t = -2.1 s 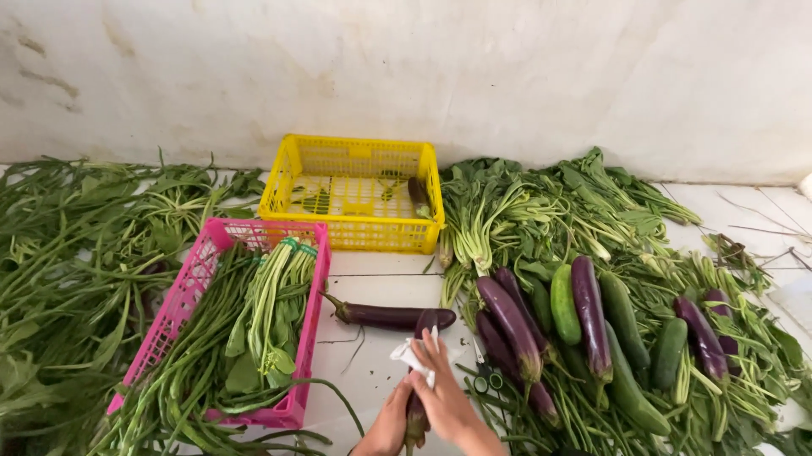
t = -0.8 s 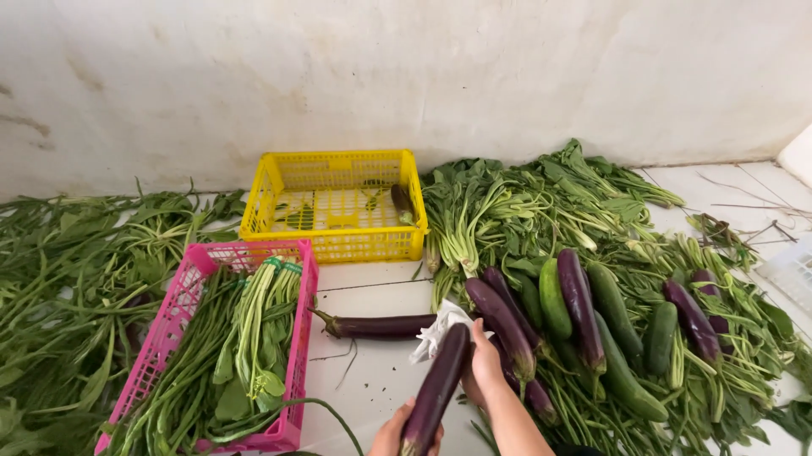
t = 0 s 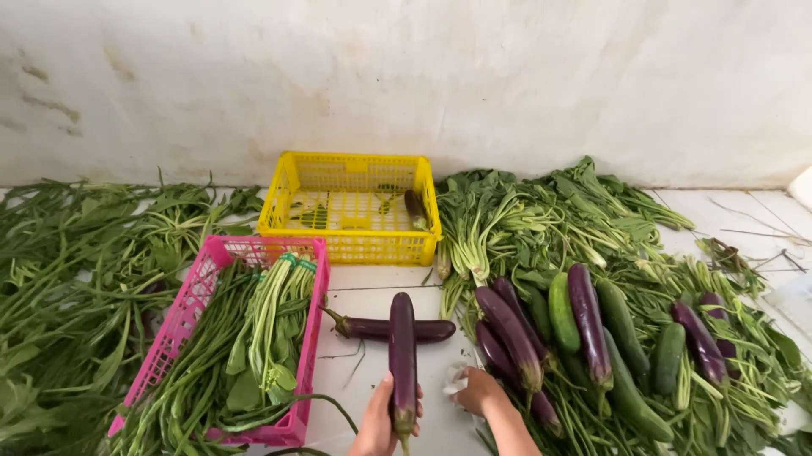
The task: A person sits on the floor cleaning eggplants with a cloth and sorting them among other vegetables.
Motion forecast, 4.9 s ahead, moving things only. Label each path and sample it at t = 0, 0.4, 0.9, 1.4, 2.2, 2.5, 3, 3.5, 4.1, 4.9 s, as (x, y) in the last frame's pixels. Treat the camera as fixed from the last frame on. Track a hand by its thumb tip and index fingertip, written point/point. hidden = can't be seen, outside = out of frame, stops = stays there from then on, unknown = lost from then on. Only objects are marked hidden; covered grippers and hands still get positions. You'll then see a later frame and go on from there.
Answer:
long purple eggplant: (402, 361) (418, 368) (426, 346) (414, 265) (400, 204) (395, 211) (403, 215) stops
white cloth: (457, 383) (438, 379) (438, 379) (438, 379) (438, 379) (438, 379) (438, 379) (438, 379) (452, 386) (434, 403)
left hand: (385, 375)/(414, 382) (415, 388)/(412, 367) (402, 424)/(413, 406) (410, 417)/(410, 405) (417, 406)/(417, 406) (418, 404)/(418, 404) (415, 399)/(417, 399) (418, 396)/(418, 393) (404, 432)/(412, 427) (398, 437)/(406, 429)
right hand: (454, 401)/(457, 388) (420, 376)/(416, 373) (426, 358)/(431, 339) (411, 274)/(416, 253) (402, 219)/(405, 217) (393, 227)/(400, 227) (404, 222)/(414, 219) (468, 353)/(464, 337) (465, 393)/(466, 392) (445, 413)/(454, 417)

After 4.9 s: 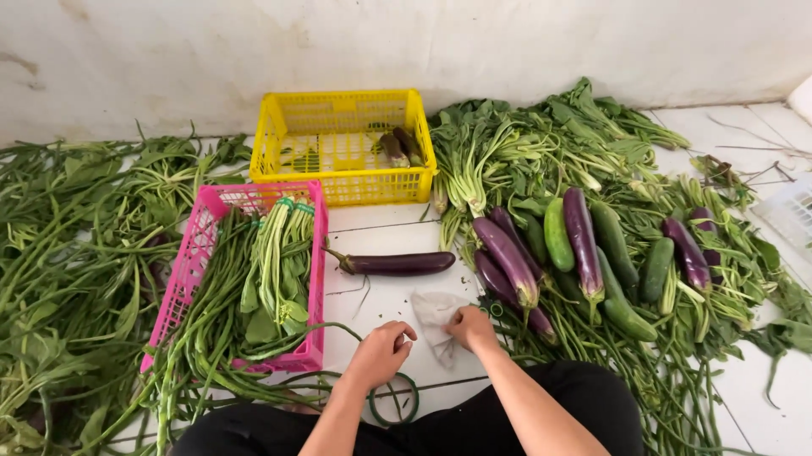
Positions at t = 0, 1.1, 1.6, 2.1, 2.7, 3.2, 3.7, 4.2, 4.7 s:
long purple eggplant: (397, 263) (397, 263) (397, 263) (397, 263) (397, 263) (416, 263) (427, 234) (408, 307) (399, 295)
white cloth: (436, 322) (457, 311) (450, 339) (468, 317) (468, 318) (472, 308) (471, 304) (467, 311) (460, 312)
left hand: (405, 348)/(412, 342) (402, 345)/(410, 340) (415, 333)/(419, 327) (410, 348)/(415, 342) (389, 286)/(396, 252) (386, 275)/(395, 250) (422, 272)/(401, 263) (392, 304)/(406, 298) (375, 294)/(408, 297)
right hand: (447, 330)/(455, 332) (473, 308)/(471, 299) (455, 333)/(457, 304) (476, 303)/(474, 305) (478, 312)/(479, 305) (482, 307)/(480, 302) (479, 302)/(476, 298) (484, 293)/(472, 296) (474, 293)/(462, 299)

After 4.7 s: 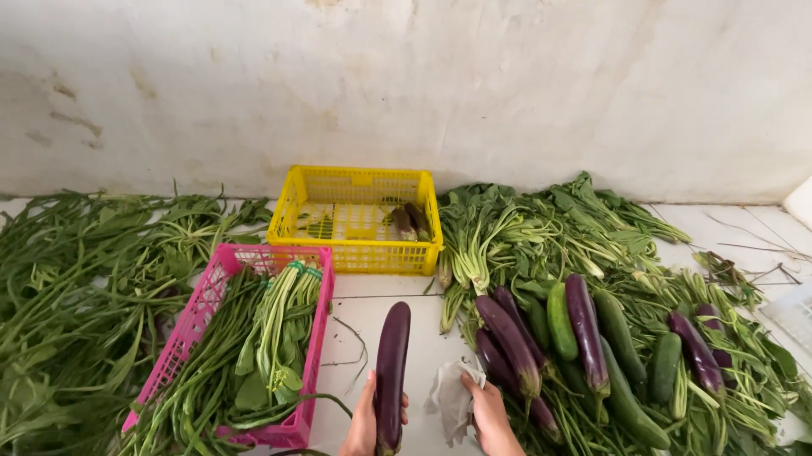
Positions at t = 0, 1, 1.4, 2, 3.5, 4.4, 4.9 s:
long purple eggplant: (391, 376) (395, 394) (403, 408) (421, 426) (404, 396) (409, 410) (433, 414)
white cloth: (453, 398) (459, 366) (416, 369) (421, 353) (437, 370) (410, 378) (452, 362)
left hand: (367, 373)/(400, 378) (395, 401)/(395, 367) (392, 398)/(398, 376) (412, 407)/(411, 384) (394, 389)/(404, 361) (413, 425)/(412, 400) (437, 433)/(421, 393)
right hand: (468, 378)/(457, 383) (484, 360)/(459, 354) (415, 397)/(417, 357) (427, 379)/(433, 345) (438, 390)/(417, 389) (410, 422)/(405, 392) (427, 391)/(439, 377)

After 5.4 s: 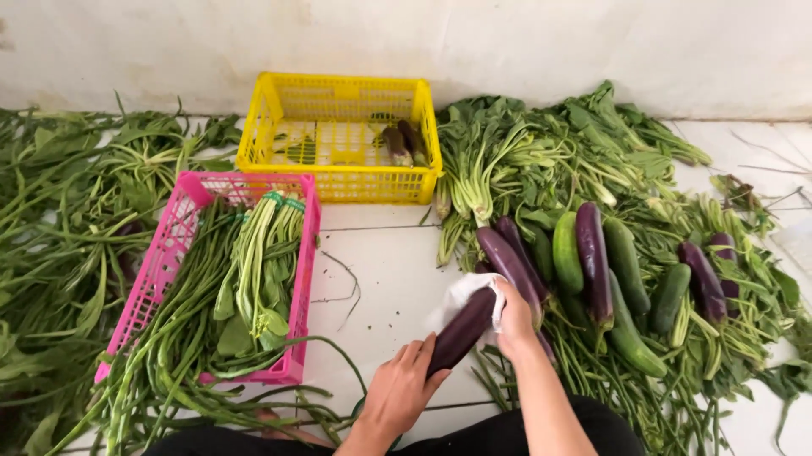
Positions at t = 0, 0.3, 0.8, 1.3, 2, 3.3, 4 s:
long purple eggplant: (454, 341) (438, 330) (439, 348) (403, 320) (444, 365) (417, 339) (450, 367)
white cloth: (472, 293) (414, 311) (447, 284) (396, 329) (461, 296) (428, 312) (474, 279)
left hand: (446, 370)/(430, 335) (431, 355)/(425, 336) (417, 341)/(440, 362) (389, 323)/(409, 328) (426, 347)/(451, 370) (405, 331)/(421, 332) (435, 357)/(453, 377)
right hand: (504, 283)/(489, 278) (476, 293)/(448, 301) (494, 287)/(464, 289) (390, 364)/(401, 316) (501, 290)/(479, 295) (416, 348)/(426, 300) (498, 290)/(479, 286)

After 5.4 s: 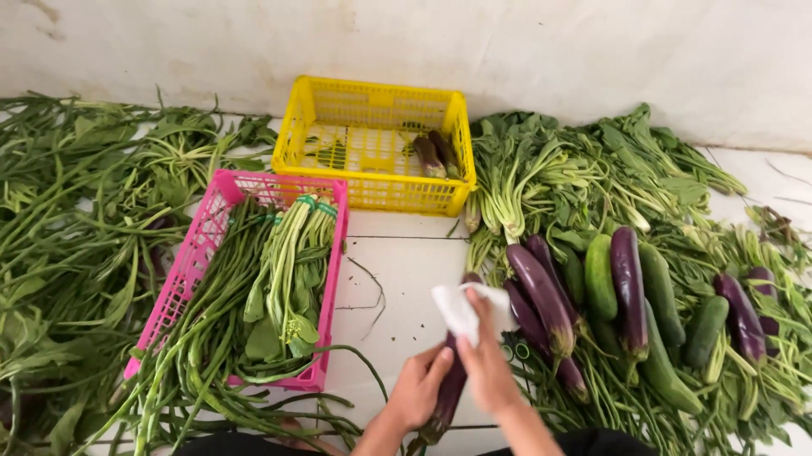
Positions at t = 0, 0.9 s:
left hand: (446, 356)/(454, 355) (439, 355)/(459, 378)
right hand: (460, 332)/(470, 288) (521, 304)/(499, 304)

